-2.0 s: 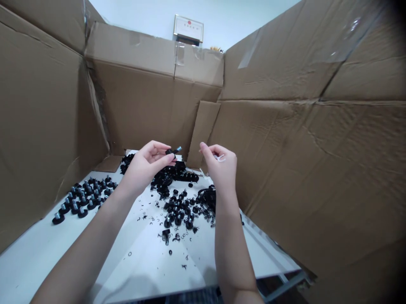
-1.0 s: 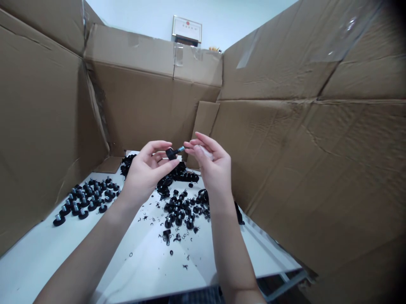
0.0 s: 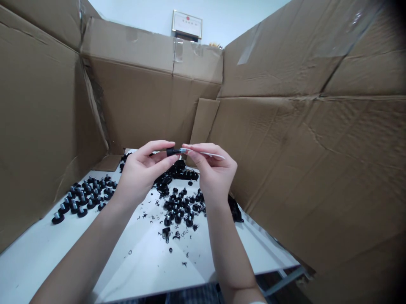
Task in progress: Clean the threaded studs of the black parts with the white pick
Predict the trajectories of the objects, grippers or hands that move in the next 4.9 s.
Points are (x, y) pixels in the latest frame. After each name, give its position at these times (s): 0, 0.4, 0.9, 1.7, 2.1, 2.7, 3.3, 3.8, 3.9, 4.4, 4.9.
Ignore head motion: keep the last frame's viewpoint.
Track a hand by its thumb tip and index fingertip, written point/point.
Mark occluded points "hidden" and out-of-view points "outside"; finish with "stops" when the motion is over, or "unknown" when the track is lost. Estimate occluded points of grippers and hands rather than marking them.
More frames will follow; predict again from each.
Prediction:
white plastic floss pick: (207, 155) (210, 155) (210, 158) (217, 157) (217, 148) (205, 152) (217, 141) (220, 156) (216, 155) (211, 152) (205, 156)
left hand: (176, 158)/(172, 145) (175, 158)/(171, 147) (175, 157)/(174, 148) (178, 163)/(181, 154) (175, 158)/(176, 149) (173, 152)/(172, 147) (178, 158)/(172, 143) (177, 159)/(169, 148) (177, 159)/(170, 149) (180, 164)/(171, 154) (182, 167)/(173, 160)
right hand: (189, 150)/(190, 149) (190, 152)/(192, 151) (188, 154)/(190, 153) (194, 154)/(196, 154) (203, 145)/(194, 140) (179, 152)/(181, 158) (208, 138)/(193, 147) (196, 148)/(201, 145) (194, 149)/(201, 145) (189, 153)/(192, 157) (188, 153)/(189, 160)

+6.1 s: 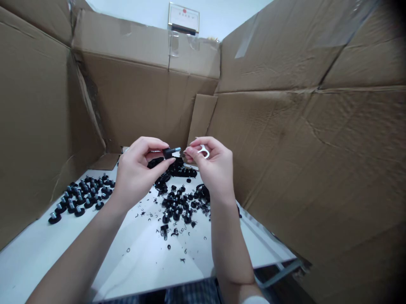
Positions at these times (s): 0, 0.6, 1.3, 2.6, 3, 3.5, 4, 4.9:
black knob with threaded stud: (170, 152) (163, 149) (170, 153) (169, 149) (154, 147) (145, 144) (145, 138) (168, 147)
white plastic floss pick: (202, 150) (206, 144) (216, 149) (196, 150) (234, 147) (245, 145) (213, 154) (187, 154)
left hand: (173, 160)/(169, 150) (160, 143)/(164, 150) (171, 161)/(164, 152) (170, 156)/(167, 154) (159, 157)/(151, 148) (146, 151)/(139, 143) (140, 133)/(142, 139) (172, 152)/(163, 146)
right hand: (187, 148)/(191, 147) (189, 143)/(194, 142) (197, 142)/(202, 145) (173, 150)/(189, 153) (212, 138)/(223, 146) (227, 137)/(239, 143) (197, 151)/(206, 154) (175, 148)/(169, 152)

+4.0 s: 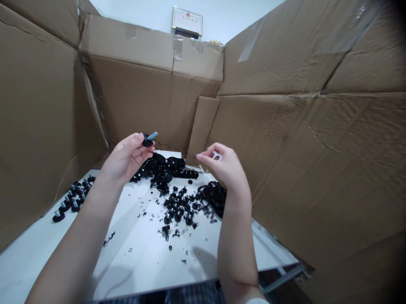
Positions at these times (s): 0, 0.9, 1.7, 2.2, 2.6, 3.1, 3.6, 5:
black knob with threaded stud: (149, 139) (172, 148) (174, 148) (146, 134) (154, 145) (171, 154) (172, 154) (151, 139)
white plastic floss pick: (216, 156) (190, 156) (190, 154) (226, 144) (226, 152) (196, 163) (194, 163) (222, 152)
left hand: (145, 135)/(146, 141) (176, 154)/(167, 148) (170, 156)/(172, 153) (145, 135)/(142, 127) (151, 142)/(158, 139) (171, 158)/(172, 148) (174, 159)/(172, 147) (147, 139)/(151, 132)
right hand: (200, 153)/(209, 156) (178, 150)/(173, 154) (178, 147)/(175, 153) (216, 136)/(212, 140) (220, 149)/(218, 146) (180, 157)/(173, 158) (181, 156)/(175, 162) (213, 143)/(208, 148)

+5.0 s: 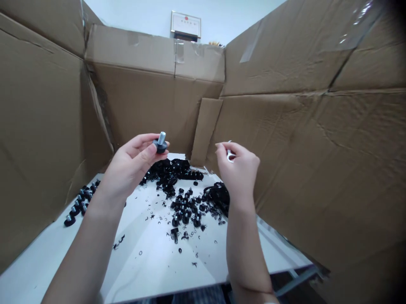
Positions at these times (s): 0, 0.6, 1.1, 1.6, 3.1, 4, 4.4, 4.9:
black knob with threaded stud: (160, 144) (144, 154) (125, 194) hidden hidden hidden hidden hidden
white plastic floss pick: (230, 154) (233, 154) (232, 155) (230, 155) (204, 165) (218, 154) (218, 156) (203, 163)
left hand: (158, 144)/(160, 137) (149, 152)/(149, 154) (136, 192)/(134, 190) (151, 185)/(149, 181) (171, 168)/(182, 165) (181, 167)/(179, 159) (182, 159)/(181, 156) (185, 168)/(188, 161)
right hand: (220, 145)/(215, 150) (221, 149)/(222, 153) (217, 148)/(217, 155) (216, 150)/(215, 155) (188, 163)/(187, 171) (207, 145)/(203, 154) (206, 144)/(206, 158) (187, 161)/(186, 166)

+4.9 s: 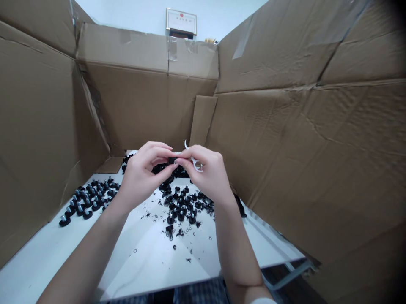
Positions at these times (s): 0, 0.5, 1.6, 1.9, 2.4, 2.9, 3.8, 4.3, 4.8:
black knob with threaded stud: (173, 160) (180, 167) (162, 149) (175, 154) (163, 151) (139, 143) (171, 155) (169, 154) (169, 157)
white plastic floss pick: (193, 160) (194, 158) (203, 147) (190, 150) (207, 146) (241, 143) (181, 151) (184, 147) (202, 144)
left hand: (175, 165)/(177, 158) (179, 172)/(181, 166) (159, 142)/(164, 147) (172, 150)/(170, 153) (164, 156)/(158, 151) (142, 149)/(134, 140) (175, 163)/(168, 153) (172, 160)/(166, 153) (170, 164)/(165, 158)
right hand: (177, 158)/(177, 163) (180, 156)/(184, 166) (191, 142)/(189, 150) (175, 147)/(177, 157) (197, 140)/(196, 152) (235, 133)/(230, 142) (170, 156)/(166, 148) (168, 151)/(172, 159) (191, 143)/(188, 152)

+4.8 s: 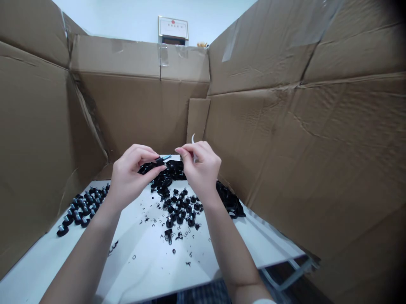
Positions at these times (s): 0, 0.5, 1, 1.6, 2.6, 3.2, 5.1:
black knob with threaded stud: (162, 161) (146, 157) (135, 153) (155, 159) (159, 155) (157, 162) (128, 158)
white plastic floss pick: (193, 147) (204, 146) (227, 142) (194, 147) (169, 149) (170, 150) (234, 146)
left hand: (163, 168)/(158, 162) (148, 163)/(138, 157) (138, 159)/(131, 153) (151, 152)/(156, 159) (162, 160)/(154, 157) (162, 170)/(151, 161) (132, 156)/(129, 153)
right hand: (183, 146)/(179, 155) (192, 141)/(189, 150) (212, 134)/(209, 143) (177, 153)/(177, 147) (161, 154)/(162, 157) (156, 164)/(157, 162) (222, 151)/(223, 151)

